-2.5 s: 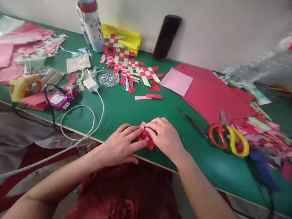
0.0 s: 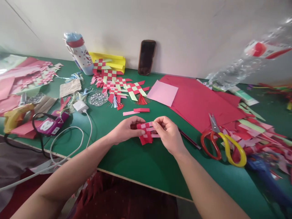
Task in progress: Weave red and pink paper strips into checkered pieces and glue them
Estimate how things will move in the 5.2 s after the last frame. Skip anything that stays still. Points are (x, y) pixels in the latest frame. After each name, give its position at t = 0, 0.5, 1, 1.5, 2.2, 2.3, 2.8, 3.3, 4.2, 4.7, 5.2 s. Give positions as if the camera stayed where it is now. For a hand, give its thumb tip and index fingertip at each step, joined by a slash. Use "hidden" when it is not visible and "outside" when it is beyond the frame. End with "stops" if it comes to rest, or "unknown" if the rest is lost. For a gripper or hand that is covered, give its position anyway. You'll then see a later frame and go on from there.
red and pink woven paper piece: (146, 132) (146, 130) (143, 124) (144, 123) (142, 128) (141, 130) (137, 140) (131, 153) (128, 151) stops
left hand: (147, 131)/(145, 124) (145, 131)/(144, 122) (142, 124)/(141, 115) (147, 132)/(143, 115) (143, 122)/(140, 114) (141, 121)/(140, 116) (141, 132)/(138, 127) (133, 145)/(131, 138) (125, 146)/(129, 139) (126, 146)/(129, 138) (125, 142)/(125, 144)
right hand: (153, 121)/(155, 124) (156, 118)/(156, 120) (151, 125)/(149, 127) (152, 122)/(150, 125) (150, 125)/(148, 129) (148, 126)/(147, 131) (143, 134)/(145, 139) (133, 146)/(139, 150) (129, 146)/(133, 149) (126, 139)/(129, 141) (128, 137)/(130, 140)

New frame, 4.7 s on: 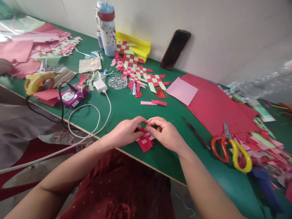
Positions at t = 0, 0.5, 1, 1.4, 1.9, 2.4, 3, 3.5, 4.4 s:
left hand: (145, 132)/(147, 126) (144, 128)/(143, 131) (145, 131)/(145, 131) (144, 133)/(146, 127) (143, 132)/(146, 127) (142, 131)/(144, 125) (137, 167)/(144, 148) (148, 168)/(153, 145) (141, 166)/(153, 145)
right hand: (147, 126)/(148, 129) (148, 125)/(148, 128) (148, 126)/(150, 130) (149, 134)/(148, 125) (151, 131)/(148, 126) (151, 131)/(147, 126) (156, 127)/(154, 126) (155, 135)/(155, 139) (152, 138)/(149, 139)

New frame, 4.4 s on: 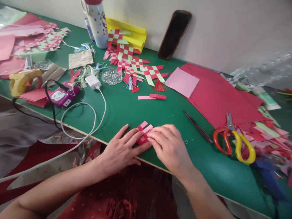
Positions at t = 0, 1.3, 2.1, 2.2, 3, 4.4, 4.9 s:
red and pink woven paper piece: (144, 134) (142, 135) (142, 135) (141, 135) (145, 139) (151, 136) (153, 133)
left hand: (141, 163)/(153, 142) (147, 170)/(152, 153) (144, 167)/(153, 157) (144, 167)/(152, 156) (138, 162)/(146, 159) (147, 126)/(148, 132) (147, 124)/(147, 129)
right hand: (151, 135)/(148, 136) (150, 138)/(145, 136) (146, 136)/(138, 133) (145, 135)/(136, 131) (145, 130)/(141, 128) (152, 128)/(150, 126) (156, 125)/(154, 118)

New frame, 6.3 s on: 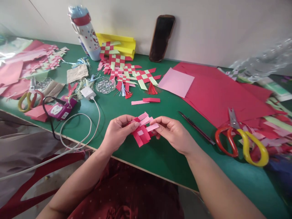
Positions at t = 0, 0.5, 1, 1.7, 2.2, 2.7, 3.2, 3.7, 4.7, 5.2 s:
red and pink woven paper piece: (141, 129) (141, 127) (143, 133) (146, 140) (147, 141) (147, 141) (145, 139) (146, 139) (143, 131) (142, 131)
left hand: (141, 122)/(138, 123) (140, 120)/(139, 117) (142, 126)/(141, 127) (148, 132)/(147, 135) (144, 131)/(144, 137) (145, 129)/(143, 137) (143, 124)/(144, 130) (144, 126)/(146, 131) (143, 124)/(141, 131) (141, 124)/(140, 130)
right hand: (152, 124)/(149, 126) (148, 130)/(147, 134) (160, 116)/(156, 119) (151, 127)/(152, 133) (151, 127)/(151, 132) (150, 127)/(151, 130) (149, 127)/(150, 132) (147, 129)/(149, 133) (150, 127)/(154, 131) (151, 127)/(154, 130)

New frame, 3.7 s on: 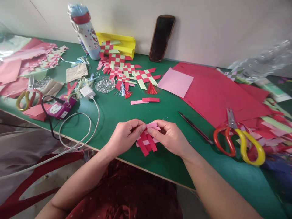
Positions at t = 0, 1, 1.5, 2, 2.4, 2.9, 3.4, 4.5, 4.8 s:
red and pink woven paper piece: (146, 139) (142, 131) (142, 130) (140, 129) (131, 121) (134, 130) (136, 141) (134, 138) (135, 138)
left hand: (144, 126)/(146, 131) (142, 124)/(140, 131) (141, 124)/(139, 129) (138, 122)/(137, 129) (126, 116)/(129, 122) (129, 125)/(129, 131) (133, 133)/(133, 138) stops
right hand: (146, 129)/(149, 133) (150, 126)/(153, 130) (151, 126)/(153, 129) (155, 123)/(147, 118) (147, 141)/(148, 140) (130, 144)/(131, 141) (142, 142)/(138, 137) (148, 136)/(147, 131) (141, 139)/(141, 142)

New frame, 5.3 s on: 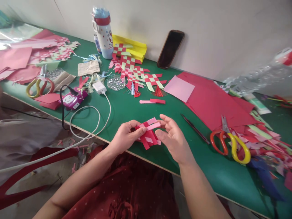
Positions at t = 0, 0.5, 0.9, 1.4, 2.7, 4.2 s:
left hand: (149, 127)/(144, 132) (149, 129)/(145, 135) (138, 129)/(140, 124) (134, 140)/(141, 137) (138, 131)/(140, 131) (142, 140)/(145, 139)
right hand: (155, 129)/(159, 116) (147, 126)/(150, 133) (148, 126)/(152, 133) (144, 127)/(145, 133) (147, 142)/(145, 137) (155, 129)/(154, 132)

